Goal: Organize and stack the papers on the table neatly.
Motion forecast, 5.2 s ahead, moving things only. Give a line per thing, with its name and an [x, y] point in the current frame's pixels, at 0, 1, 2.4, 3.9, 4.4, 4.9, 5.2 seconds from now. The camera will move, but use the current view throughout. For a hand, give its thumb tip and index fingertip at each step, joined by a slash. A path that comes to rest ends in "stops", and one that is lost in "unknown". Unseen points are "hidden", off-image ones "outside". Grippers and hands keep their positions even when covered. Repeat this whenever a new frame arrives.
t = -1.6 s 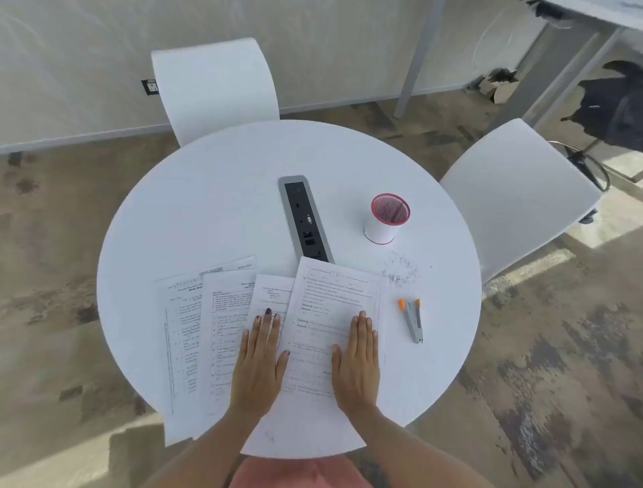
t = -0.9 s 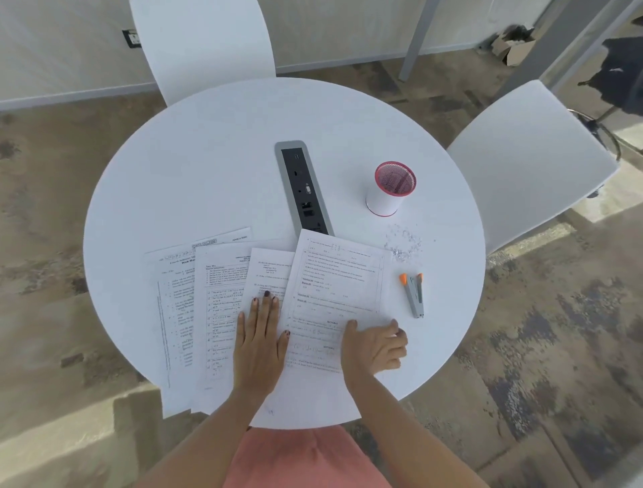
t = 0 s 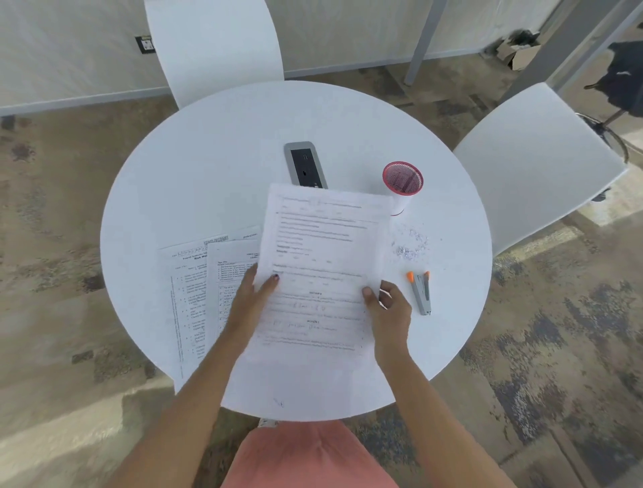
printed paper sheet with dense text: [320, 277] [249, 308] hidden hidden hidden hidden hidden
half-printed paper sheet: hidden [328, 318] [272, 291] [201, 316] [174, 302] hidden hidden
printed question sheet with table: [225, 282] hidden hidden [283, 301] [242, 263] [232, 301] [212, 308]
left hand: [277, 276]/[270, 259] [215, 319]/[218, 309] [209, 292]/[234, 289] [160, 338]/[168, 331] [184, 316]/[193, 306] [149, 305]/[194, 293] [163, 319]/[167, 299]
right hand: [365, 288]/[368, 287] [330, 334]/[359, 315] [324, 270]/[333, 259] [343, 267]/[338, 262] [328, 233]/[328, 227] [299, 271]/[300, 268] [296, 269]/[298, 263]

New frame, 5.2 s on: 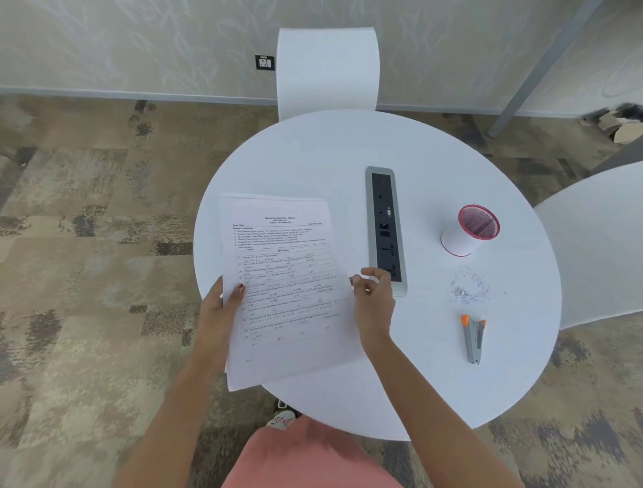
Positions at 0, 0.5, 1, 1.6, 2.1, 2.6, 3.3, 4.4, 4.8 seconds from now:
printed question sheet with table: [286, 290] [234, 290] [230, 291] [253, 288] hidden hidden hidden hidden hidden
Risk Management exam paper: [305, 248] [305, 248] [282, 253] [313, 193] [295, 221] [336, 175] [381, 186] [399, 174] [440, 182]
left hand: [242, 288]/[248, 272] [188, 295]/[200, 289] [179, 298]/[191, 292] [209, 287]/[221, 284] [253, 297]/[256, 286] [254, 254]/[265, 242] [261, 260]/[271, 257] [285, 284]/[284, 285] [257, 258]/[242, 241]
right hand: [361, 279]/[364, 274] [306, 308]/[339, 298] [328, 298]/[333, 292] [385, 218]/[380, 216] [343, 271]/[341, 276] [365, 269]/[367, 250] [375, 272]/[376, 263] [367, 297]/[364, 281] [414, 290]/[407, 285]

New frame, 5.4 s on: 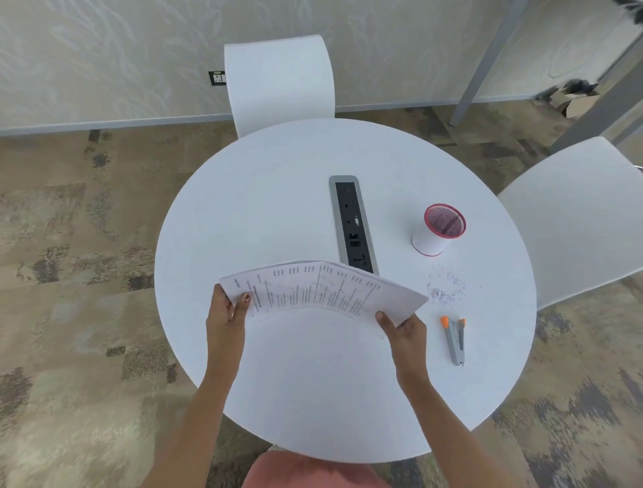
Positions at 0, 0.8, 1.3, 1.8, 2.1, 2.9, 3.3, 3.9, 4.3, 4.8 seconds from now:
Risk Management exam paper: [320, 289] [324, 291] [350, 261] [347, 260] [336, 267] [324, 277] [324, 272] [322, 275] [332, 273] [327, 259]
left hand: [247, 296]/[246, 279] [253, 302]/[255, 304] [288, 311]/[291, 298] [287, 276]/[262, 246] [276, 277]/[278, 273] [256, 300]/[264, 307] [261, 301]/[269, 305] [260, 307]/[267, 318] [256, 288]/[268, 280] [301, 310]/[290, 286]
right hand: [378, 314]/[380, 309] [382, 313]/[380, 306] [362, 303]/[367, 283] [378, 289]/[373, 287] [366, 292]/[366, 288] [364, 307]/[361, 299] [363, 311]/[359, 309] [360, 320]/[354, 316] [360, 327]/[359, 306] [350, 318]/[353, 295]

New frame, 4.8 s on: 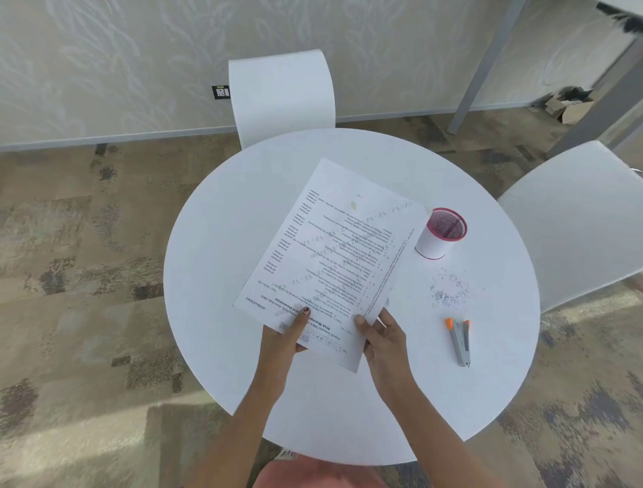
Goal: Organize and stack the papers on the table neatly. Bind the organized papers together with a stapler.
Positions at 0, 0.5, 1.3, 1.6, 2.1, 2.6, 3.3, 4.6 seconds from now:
Risk Management exam paper: [334, 262] [334, 274] [333, 278] [336, 277] [341, 281] [336, 278] [332, 270] [321, 221]
gray and orange stapler: [459, 341] [459, 341] [459, 341] [459, 341] [459, 341] [459, 333] [446, 332] [404, 334]
left hand: [310, 311]/[298, 288] [299, 322]/[292, 296] [297, 324]/[295, 300] [299, 322]/[298, 299] [303, 324]/[301, 299] [305, 323]/[299, 299] [304, 315]/[297, 289] [328, 300]/[318, 266]
right hand: [357, 319]/[359, 297] [401, 266]/[404, 258] [439, 244]/[438, 237] [443, 243]/[440, 235] [447, 247]/[443, 242] [449, 333]/[475, 334] [441, 335]/[438, 333] [406, 296]/[375, 326]

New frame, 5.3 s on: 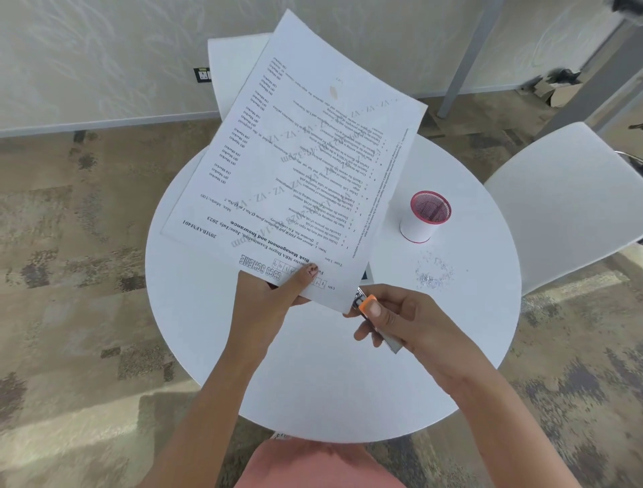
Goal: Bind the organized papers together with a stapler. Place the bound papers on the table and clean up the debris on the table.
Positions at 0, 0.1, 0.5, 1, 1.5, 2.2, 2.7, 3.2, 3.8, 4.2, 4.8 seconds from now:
Risk Management exam paper: [301, 171] [301, 164] [307, 152] [311, 146] [315, 142] [318, 128] [317, 126] [307, 121] [301, 130] stops
gray and orange stapler: [378, 319] [378, 319] [377, 317] [376, 315] [380, 313] [384, 310] [384, 314] [386, 315] [443, 313] [443, 329] hidden
left hand: [317, 270]/[306, 239] [317, 265]/[305, 237] [321, 261]/[318, 241] [324, 259]/[316, 231] [325, 256]/[322, 230] [327, 256]/[318, 218] [332, 259]/[319, 224] [323, 254]/[310, 218] [320, 258]/[303, 215] [324, 254]/[307, 214] [324, 254]/[308, 211]
right hand: [364, 306]/[348, 299] [363, 307]/[348, 299] [357, 309]/[345, 298] [356, 309]/[348, 300] [359, 307]/[352, 300] [361, 310]/[358, 298] [366, 310]/[361, 305] [369, 301]/[365, 294] [433, 296]/[445, 305] [434, 320]/[443, 341] [430, 309]/[448, 306]

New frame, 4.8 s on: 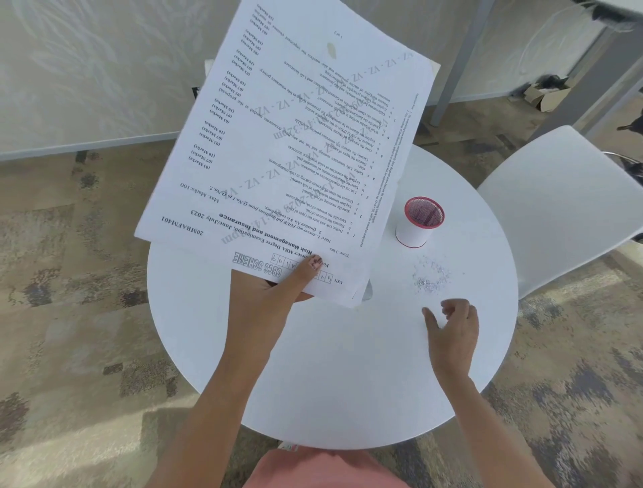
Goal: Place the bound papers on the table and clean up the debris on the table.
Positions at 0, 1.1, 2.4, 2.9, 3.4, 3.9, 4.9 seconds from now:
Risk Management exam paper: [293, 146] [361, 329] [337, 309] [355, 271] [345, 188] [322, 304] [312, 247]
left hand: [317, 259]/[300, 218] [308, 224]/[306, 210] [356, 205]/[365, 210] [335, 200]/[338, 206] [335, 201]/[347, 191] [346, 209]/[357, 214] [204, 149]/[219, 155]
right hand: [427, 312]/[445, 308] [366, 237]/[363, 219] [374, 229]/[375, 230] [384, 206]/[380, 207] [354, 208]/[344, 191] [350, 183]/[349, 199] [408, 237]/[395, 219]

